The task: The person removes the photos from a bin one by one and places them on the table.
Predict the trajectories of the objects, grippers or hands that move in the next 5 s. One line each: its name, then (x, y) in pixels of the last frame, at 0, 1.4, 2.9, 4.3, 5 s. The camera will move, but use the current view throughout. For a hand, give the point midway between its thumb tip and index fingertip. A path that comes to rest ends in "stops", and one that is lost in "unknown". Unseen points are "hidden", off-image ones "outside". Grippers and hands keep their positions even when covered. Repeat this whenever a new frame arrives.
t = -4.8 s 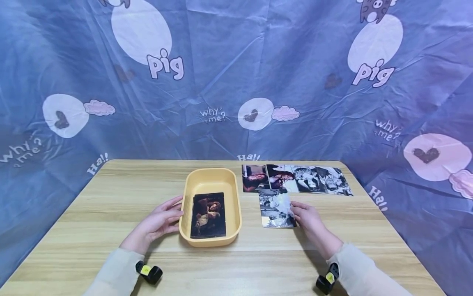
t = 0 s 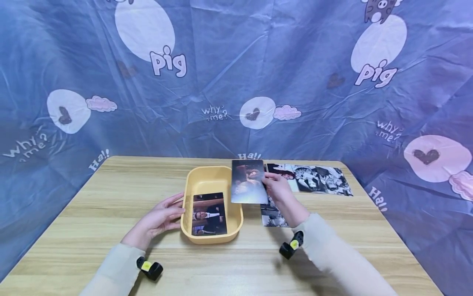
dark photo with amber-lit figures: (249, 182) (309, 207) stops
color photo of a man in a suit: (209, 214) (209, 214) (209, 214) (206, 209) (217, 188)
right hand: (267, 178) (326, 204) (227, 195) (221, 203) (235, 184)

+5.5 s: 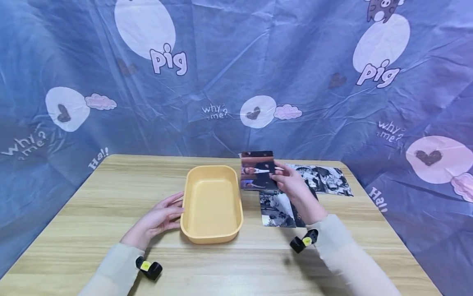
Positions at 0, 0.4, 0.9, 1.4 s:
color photo of a man in a suit: (258, 170) (294, 172) (320, 182) (337, 205)
right hand: (278, 169) (317, 172) (343, 184) (360, 204)

